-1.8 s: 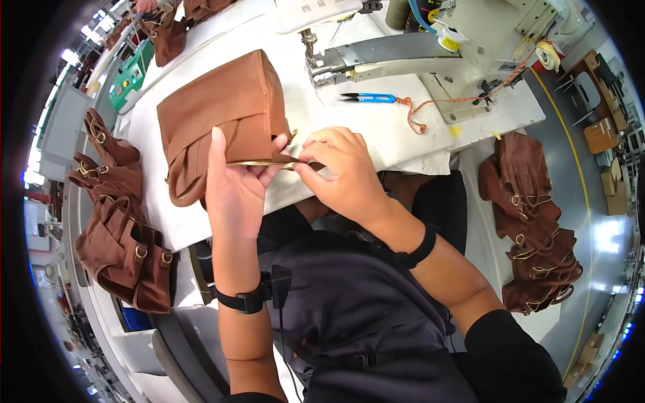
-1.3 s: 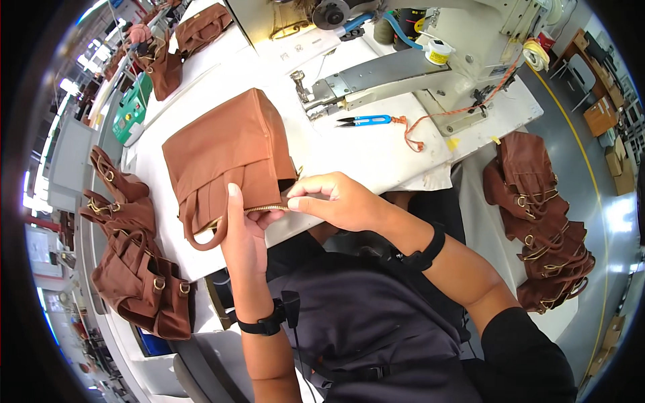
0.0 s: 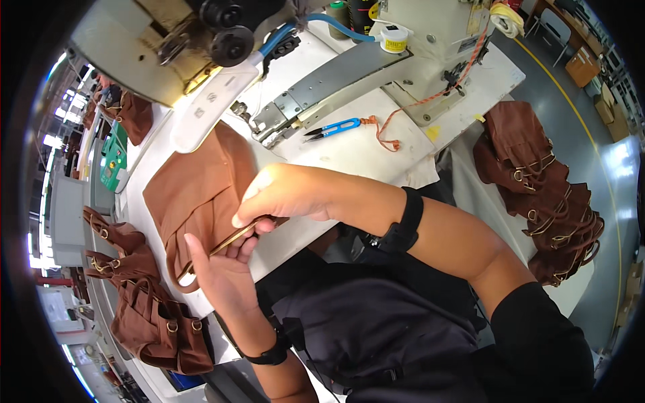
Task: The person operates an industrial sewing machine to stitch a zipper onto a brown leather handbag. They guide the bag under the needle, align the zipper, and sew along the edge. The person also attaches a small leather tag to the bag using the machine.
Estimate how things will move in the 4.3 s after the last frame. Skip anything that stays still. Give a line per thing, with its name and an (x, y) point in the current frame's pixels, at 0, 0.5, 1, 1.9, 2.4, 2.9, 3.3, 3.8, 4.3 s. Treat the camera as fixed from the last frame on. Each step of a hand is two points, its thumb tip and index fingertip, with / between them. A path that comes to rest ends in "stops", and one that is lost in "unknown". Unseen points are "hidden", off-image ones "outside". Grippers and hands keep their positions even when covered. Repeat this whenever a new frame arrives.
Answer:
brown leather handbag with zipper: (202, 199) (194, 195) (193, 152) (200, 163) (201, 167) (199, 166) (202, 165) (203, 152) (201, 162)
left hand: (185, 237)/(216, 213) (159, 224)/(185, 204) (180, 108)/(190, 91) (197, 152)/(215, 124) (215, 180)/(230, 147) (225, 147)/(235, 126) (229, 131)/(242, 106) (234, 125)/(245, 111) (234, 133)/(236, 122)
right hand: (240, 222)/(255, 232) (254, 204)/(250, 193) (273, 140)/(272, 104) (292, 140)/(278, 104) (301, 140)/(282, 117) (293, 108)/(284, 97) (264, 110)/(269, 106) (263, 108)/(265, 98) (265, 105)/(272, 103)

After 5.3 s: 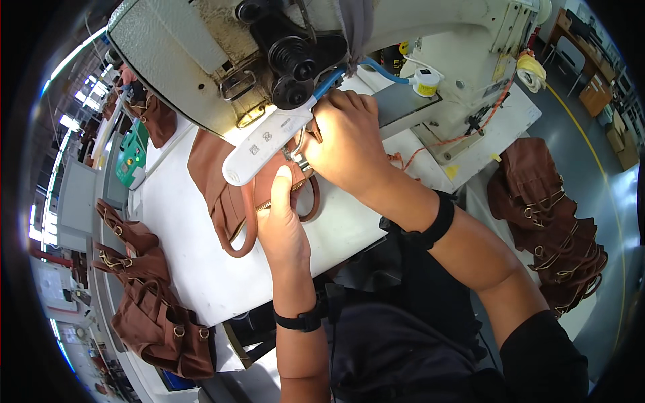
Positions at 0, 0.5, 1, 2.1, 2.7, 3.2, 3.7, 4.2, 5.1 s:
left hand: (282, 168)/(270, 153) (285, 174)/(287, 163) (301, 233)/(312, 234) (281, 185)/(253, 168) (283, 194)/(293, 171) (286, 199)/(297, 170) (282, 195)/(293, 169) (278, 194)/(293, 169) (280, 200)/(293, 172)

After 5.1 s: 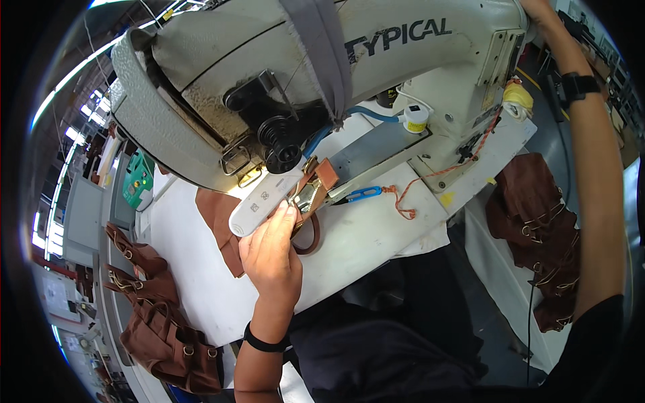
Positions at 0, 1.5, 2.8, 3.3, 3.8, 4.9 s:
brown leather handbag with zipper: (240, 224) (237, 209) (236, 223) (233, 223) (230, 220) (228, 216)
left hand: (284, 232)/(294, 208) (293, 219)/(294, 203) (285, 238)/(293, 214) (284, 230)/(293, 213) (285, 223)/(291, 208) (281, 221)/(288, 209)
right hand: outside (303, 178)/(312, 184) (306, 218)/(308, 229) (305, 213)/(309, 225) (309, 203)/(307, 218) (307, 184)/(305, 191)

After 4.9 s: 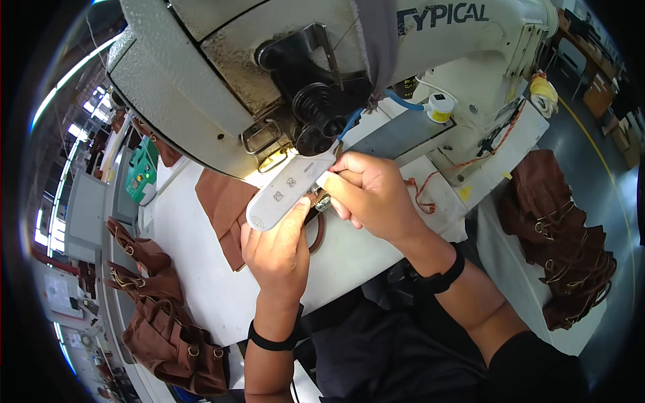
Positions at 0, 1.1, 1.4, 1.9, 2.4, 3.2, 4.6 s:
brown leather handbag with zipper: (238, 212) (238, 209) (238, 209) (237, 210) (237, 207) (238, 211) (265, 248)
left hand: (295, 216)/(304, 203) (295, 213)/(302, 200) (295, 213)/(303, 199) (293, 209)/(301, 200) (295, 210)/(301, 200) (295, 208)/(301, 200) (283, 189)/(277, 183)

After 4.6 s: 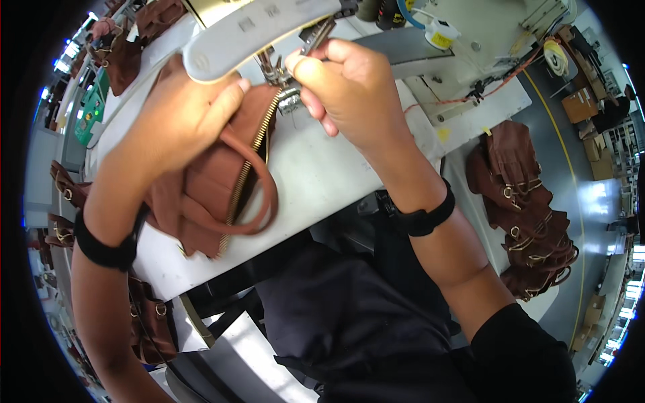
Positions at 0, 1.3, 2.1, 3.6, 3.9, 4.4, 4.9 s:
brown leather handbag with zipper: (207, 166) (267, 219) (265, 213) (266, 215) (265, 214) (266, 214) (260, 220)
left hand: (238, 89)/(232, 87) (268, 102)/(280, 88) (259, 99)/(271, 89) (257, 96)/(260, 77) (257, 94)/(261, 74) (264, 96)/(263, 88) (243, 105)/(243, 101)

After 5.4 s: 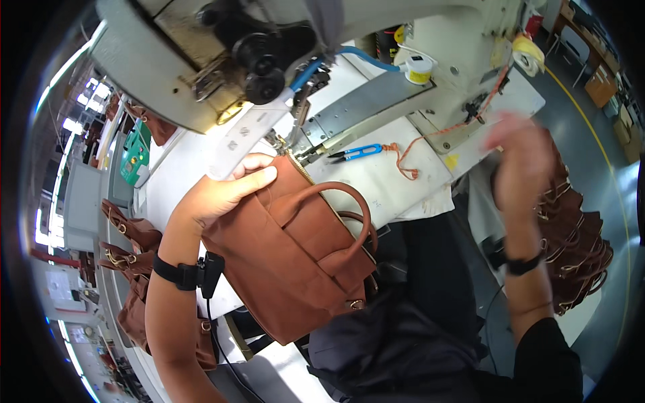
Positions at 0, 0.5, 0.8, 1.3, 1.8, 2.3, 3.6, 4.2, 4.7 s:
brown leather handbag with zipper: (287, 250) (285, 245) (278, 249) (278, 250) (279, 249) (271, 245) (290, 256) (280, 246) (275, 241)
left hand: (271, 169)/(281, 170) (274, 173)/(279, 165) (272, 171)/(274, 169) (273, 167)/(276, 155) (260, 159)/(267, 139) (263, 146)/(274, 125) (346, 277)/(345, 268) (330, 273)/(333, 275) (329, 274)/(336, 278)
right hand: (504, 124)/(489, 115) (300, 208)/(306, 212) (307, 208)/(302, 197) (306, 209)/(302, 198) (316, 214)/(318, 228) (309, 196)/(313, 213) (339, 248)/(348, 261) (335, 251)/(352, 268) (330, 257)/(346, 269)

